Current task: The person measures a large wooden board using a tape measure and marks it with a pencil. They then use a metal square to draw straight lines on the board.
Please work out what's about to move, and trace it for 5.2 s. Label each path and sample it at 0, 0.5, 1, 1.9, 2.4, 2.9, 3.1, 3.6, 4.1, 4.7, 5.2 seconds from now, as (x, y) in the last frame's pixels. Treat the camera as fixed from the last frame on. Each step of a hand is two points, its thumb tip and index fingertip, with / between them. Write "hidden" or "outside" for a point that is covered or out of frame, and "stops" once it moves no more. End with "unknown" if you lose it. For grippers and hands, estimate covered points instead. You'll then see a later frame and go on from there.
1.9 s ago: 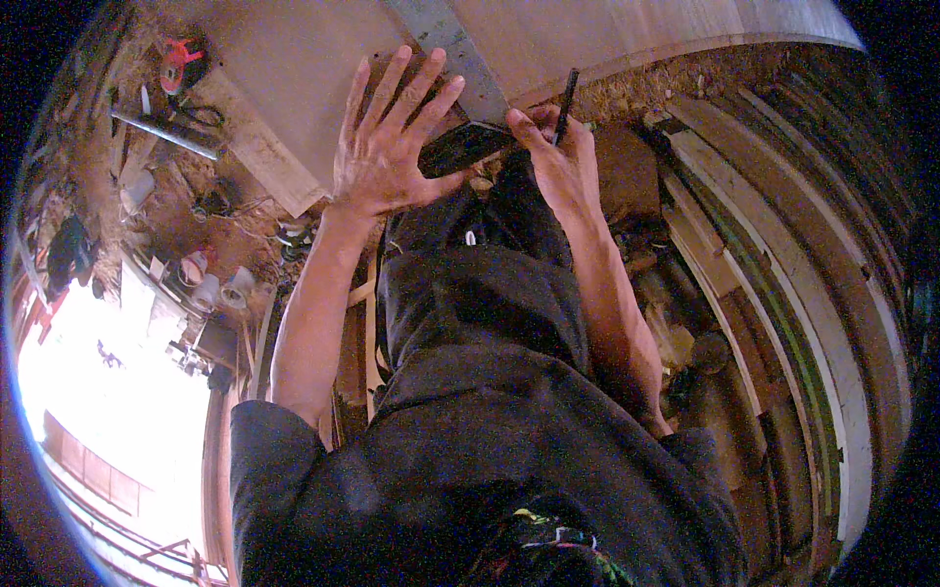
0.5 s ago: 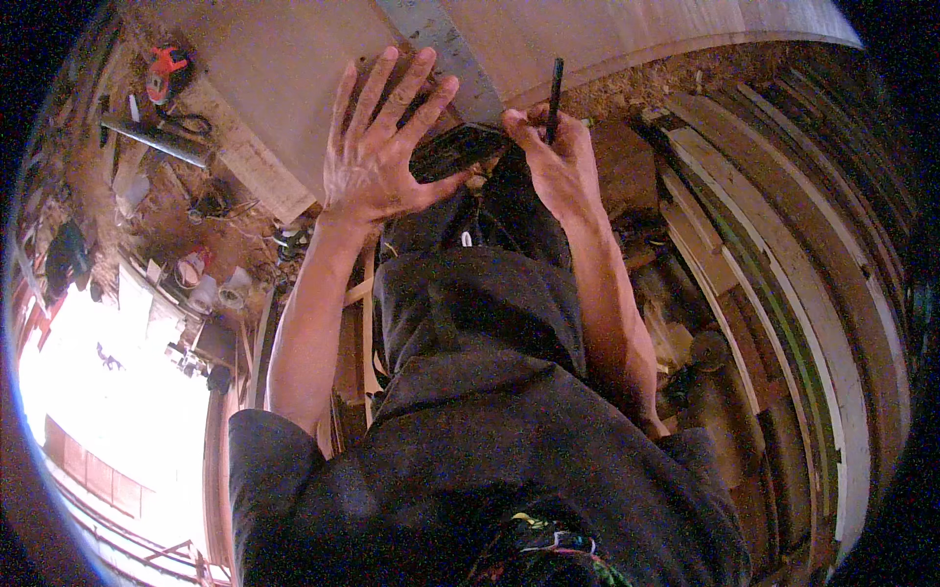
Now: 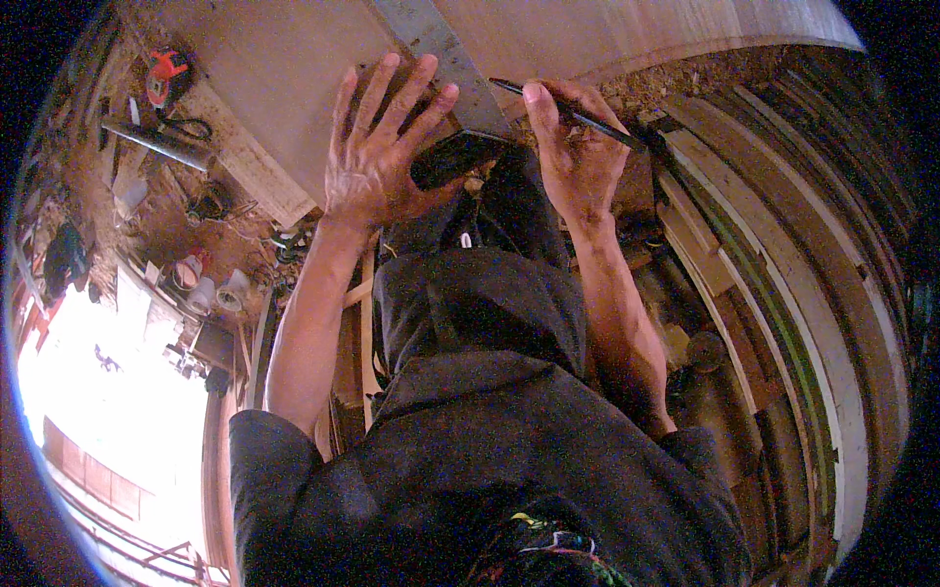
metal try square with black handle: (454, 70) (453, 68) (448, 67) (450, 68) (444, 69) (584, 5) (601, 1) (606, 5) (610, 7) (606, 7) (601, 2)
black marking pencil: (567, 112) (564, 94) (560, 88) (554, 102) (575, 153) (658, 99) (677, 84) (677, 65) (680, 67) (677, 66) (705, 56)
left hand: (453, 172)/(461, 87) (452, 168)/(458, 84) (460, 170)/(454, 86) (453, 163)/(449, 86) (454, 164)/(455, 83) (577, 106)/(598, 23) (603, 103)/(606, 18) unknown
right hand: (529, 87)/(531, 94) (512, 77)/(526, 85) (511, 69)/(524, 84) (501, 80)/(519, 88) (554, 144)/(551, 149) (629, 87)/(621, 98) (648, 66)/(633, 84) (648, 61)/(645, 85) (650, 60)/(648, 85) (645, 58)/(637, 75) (689, 36)/(678, 38)

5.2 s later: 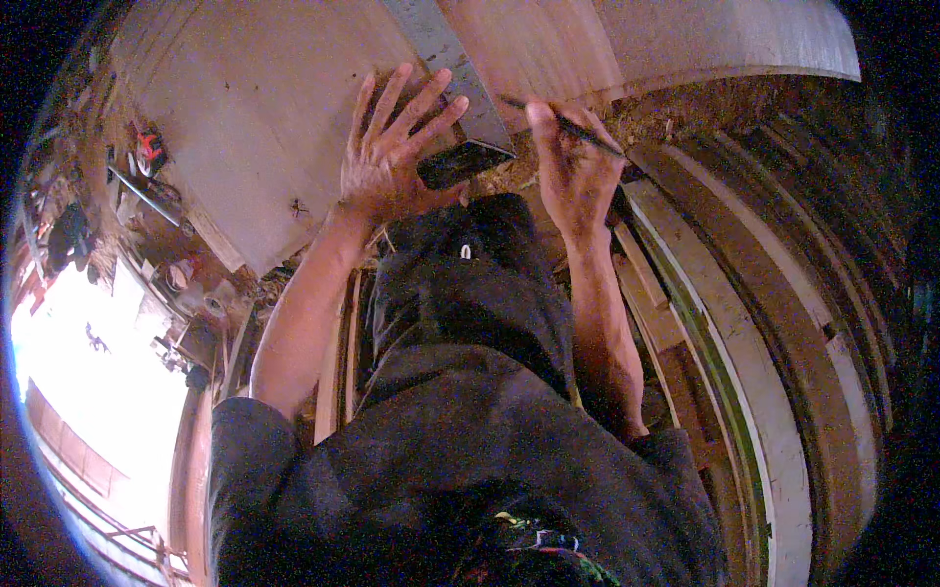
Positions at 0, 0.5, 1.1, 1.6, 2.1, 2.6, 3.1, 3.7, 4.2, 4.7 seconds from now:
metal try square with black handle: (464, 84) (464, 84) (457, 84) (450, 88) (463, 74) (577, 38) (584, 43) (586, 44) (590, 43) (598, 47)
black marking pencil: (564, 125) (545, 117) (544, 128) (545, 123) (598, 164) (643, 128) (645, 99) (636, 94) (638, 94) (706, 103)
left hand: (460, 179)/(468, 100) (458, 177)/(471, 100) (456, 176)/(464, 102) (452, 179)/(453, 101) (467, 165)/(470, 91) (574, 127)/(584, 54) (586, 128)/(598, 49) stops
right hand: (537, 109)/(538, 109) (511, 97)/(520, 95) (508, 110)/(519, 112) (512, 112)/(524, 113) (588, 150)/(578, 163) (618, 112)/(617, 117) (618, 89)/(611, 104) (619, 91)/(610, 98) (620, 90)/(611, 98) (693, 82)/(669, 89)

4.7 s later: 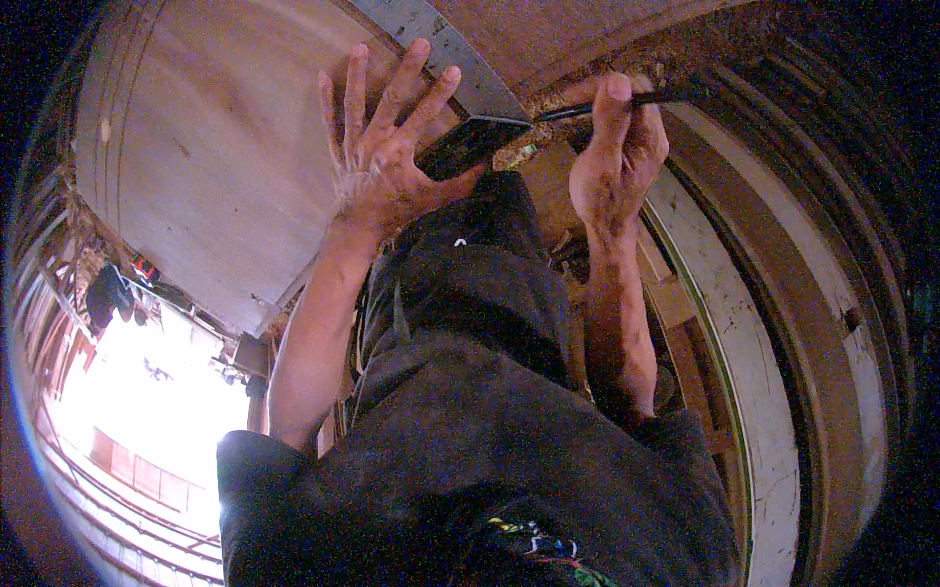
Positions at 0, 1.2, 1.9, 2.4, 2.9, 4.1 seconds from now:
metal try square with black handle: (466, 63) (445, 91) (473, 60) (465, 61) (458, 70) (466, 64)
black marking pencil: (624, 101) (548, 125) (575, 98) (571, 104) (562, 109) (561, 101)
left hand: (480, 162)/(464, 71) (451, 207)/(428, 164) (443, 198)/(418, 165) (467, 177)/(448, 59) unknown
right hand: (595, 77)/(566, 95) (506, 144)/(509, 140) (534, 109)/(535, 108) (523, 113)/(527, 114) (516, 120)/(519, 126) (525, 112)/(524, 119)

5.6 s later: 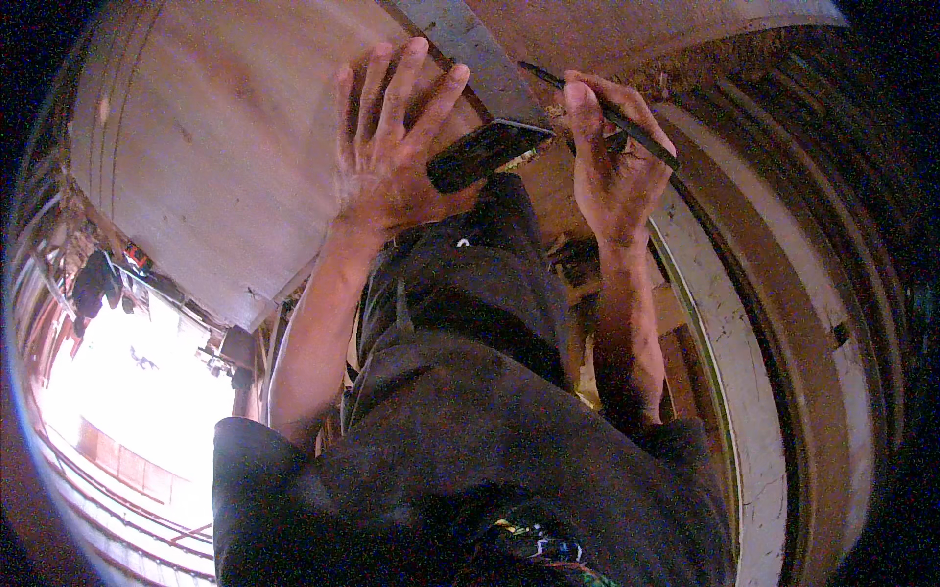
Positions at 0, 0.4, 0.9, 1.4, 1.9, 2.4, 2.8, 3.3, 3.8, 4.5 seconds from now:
metal try square with black handle: (482, 62) (480, 63) (479, 62) (459, 60) (422, 62) (412, 44) (452, 38) outside stops
black marking pencil: (605, 112) (613, 119) (608, 111) (622, 114) (709, 126) (838, 172) (623, 101) (693, 60) (689, 54) (687, 49)
left hand: (470, 174)/(471, 69) (469, 166)/(470, 68) (469, 165)/(467, 67) (461, 169)/(449, 69) (433, 170)/(417, 75) (454, 169)/(433, 75) (486, 158)/(469, 55) (621, 95)/outside (626, 91)/outside (623, 92)/outside
right hand: (568, 87)/(571, 78) (563, 90)/(575, 88) (554, 86)/(568, 84) (583, 88)/(580, 107) (885, 419)/(839, 458) (823, 209)/(756, 105) (596, 108)/(595, 105) (654, 44)/(648, 59) (655, 38)/(647, 47) (657, 35)/(645, 40)

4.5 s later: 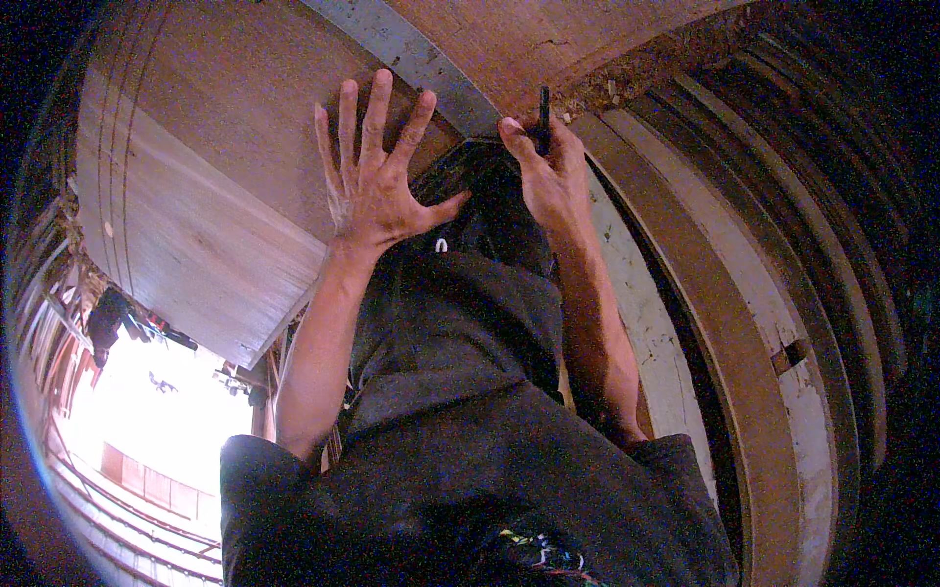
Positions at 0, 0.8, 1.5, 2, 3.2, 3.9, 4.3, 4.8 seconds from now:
metal try square with black handle: (439, 81) (442, 84) (440, 80) (438, 78) (428, 63) outside outside outside
black marking pencil: (543, 119) (607, 139) (577, 128) (566, 117) (534, 121) (653, 66) (653, 61) (645, 57)
left hand: (471, 191)/(436, 89) (473, 190)/(441, 96) (466, 185)/(439, 91) (459, 182)/(439, 91) (475, 176)/(446, 78) (585, 109)/outside (589, 105)/outside unknown
right hand: (497, 123)/(501, 120) (577, 108)/(560, 110) (532, 109)/(547, 115) (526, 89)/(529, 92) (507, 120)/(516, 123) (622, 53)/(621, 69) (630, 46)/(623, 60) (628, 50)/(622, 59)

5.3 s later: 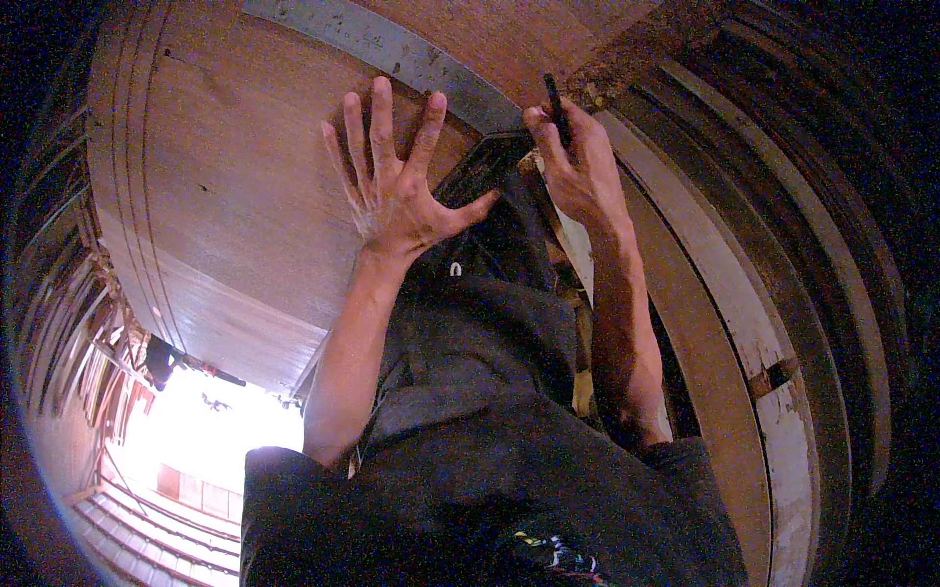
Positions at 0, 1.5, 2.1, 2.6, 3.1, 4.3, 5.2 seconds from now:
metal try square with black handle: (445, 82) (433, 90) (397, 96) (454, 32) (507, 21) (494, 19) (497, 13)
black marking pencil: (557, 110) (623, 143) (512, 125) (586, 78) (629, 67) (603, 60) (608, 56)
right hand: (531, 115)/(530, 113) (589, 113)/(588, 134) (488, 139)/(505, 131) (550, 81)/(558, 85) (591, 65)/(588, 76) (572, 63)/(577, 69) (581, 56)/(577, 65)

